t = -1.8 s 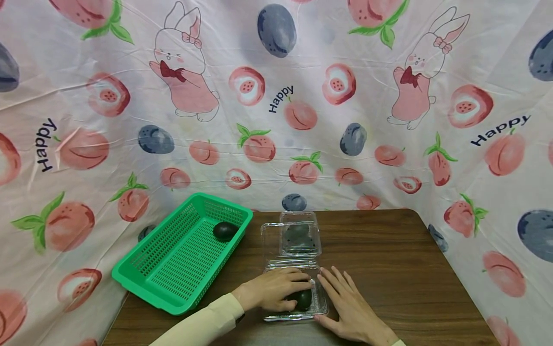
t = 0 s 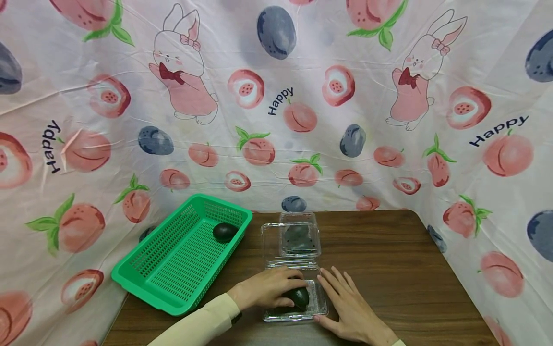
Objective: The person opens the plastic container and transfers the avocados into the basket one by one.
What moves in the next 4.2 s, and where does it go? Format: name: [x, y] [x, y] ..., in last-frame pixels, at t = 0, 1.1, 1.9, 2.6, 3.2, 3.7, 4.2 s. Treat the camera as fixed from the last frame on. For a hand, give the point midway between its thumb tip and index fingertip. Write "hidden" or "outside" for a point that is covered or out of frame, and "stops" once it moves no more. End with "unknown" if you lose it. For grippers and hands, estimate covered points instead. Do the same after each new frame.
dark green avocado: [296, 295] [291, 287] [284, 276] [271, 264] [259, 253] [251, 246] [241, 240]
left hand: [292, 293] [287, 286] [279, 276] [266, 264] [255, 252] [247, 245] [236, 240]

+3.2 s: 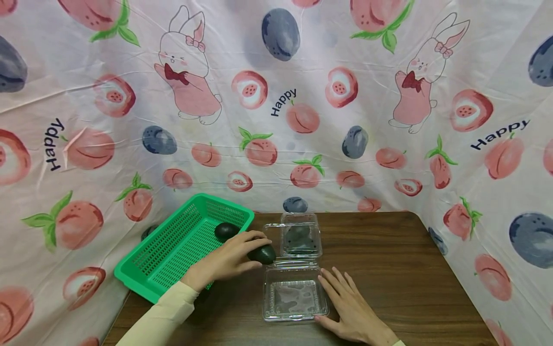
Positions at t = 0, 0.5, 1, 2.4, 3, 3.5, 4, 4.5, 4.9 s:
dark green avocado: [261, 253] [253, 246] [243, 240] [213, 228] [205, 223] stops
left hand: [256, 252] [248, 245] [238, 240] [210, 227] [201, 222] stops

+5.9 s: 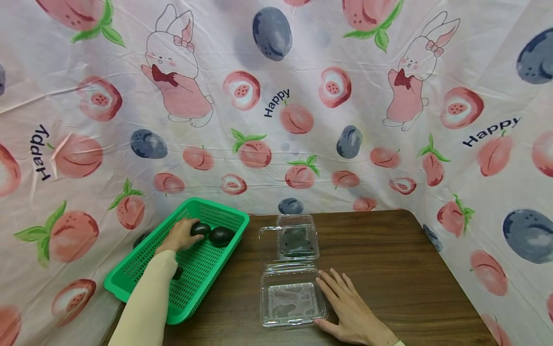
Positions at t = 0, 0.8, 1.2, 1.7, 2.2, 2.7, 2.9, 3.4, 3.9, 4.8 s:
left hand: [193, 228] [194, 229] [193, 229] [198, 226] [196, 220] [197, 217] [199, 216] [206, 218] [224, 228] [254, 268]

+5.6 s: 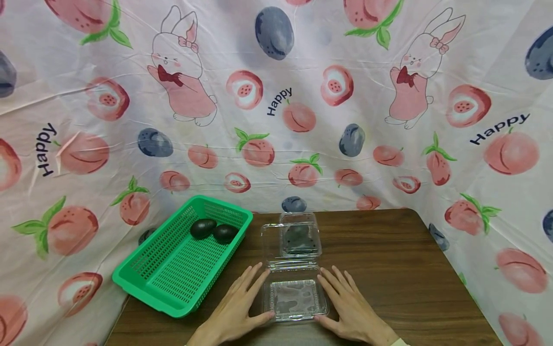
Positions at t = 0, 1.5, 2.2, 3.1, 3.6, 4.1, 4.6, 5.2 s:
clear plastic clamshell container: [293, 276] [295, 276] [306, 276] [329, 273] [340, 270] [351, 266] [360, 263] [370, 256]
left hand: [262, 289] [266, 296] [278, 298] [301, 294] [314, 289] [324, 284] [332, 276] [343, 267]
right hand: [307, 294] [309, 293] [321, 294] [344, 291] [356, 287] [367, 285] [374, 281] [384, 271]

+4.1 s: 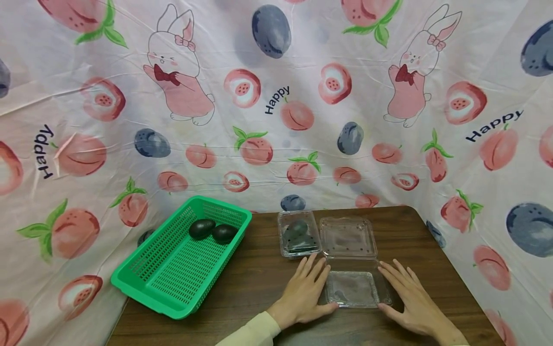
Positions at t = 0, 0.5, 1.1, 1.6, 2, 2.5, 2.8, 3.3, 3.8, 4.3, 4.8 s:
clear plastic clamshell container: [351, 265] [360, 262] [371, 255] [377, 247] [380, 243] [382, 240] [382, 240] [382, 235] stops
left hand: [324, 283] [332, 276] [343, 266] [347, 258] [351, 252] unknown
right hand: [367, 283] [374, 280] [384, 269] [389, 264] [392, 259] [395, 256] [395, 255] [394, 253] [391, 250] [379, 249] [362, 249]

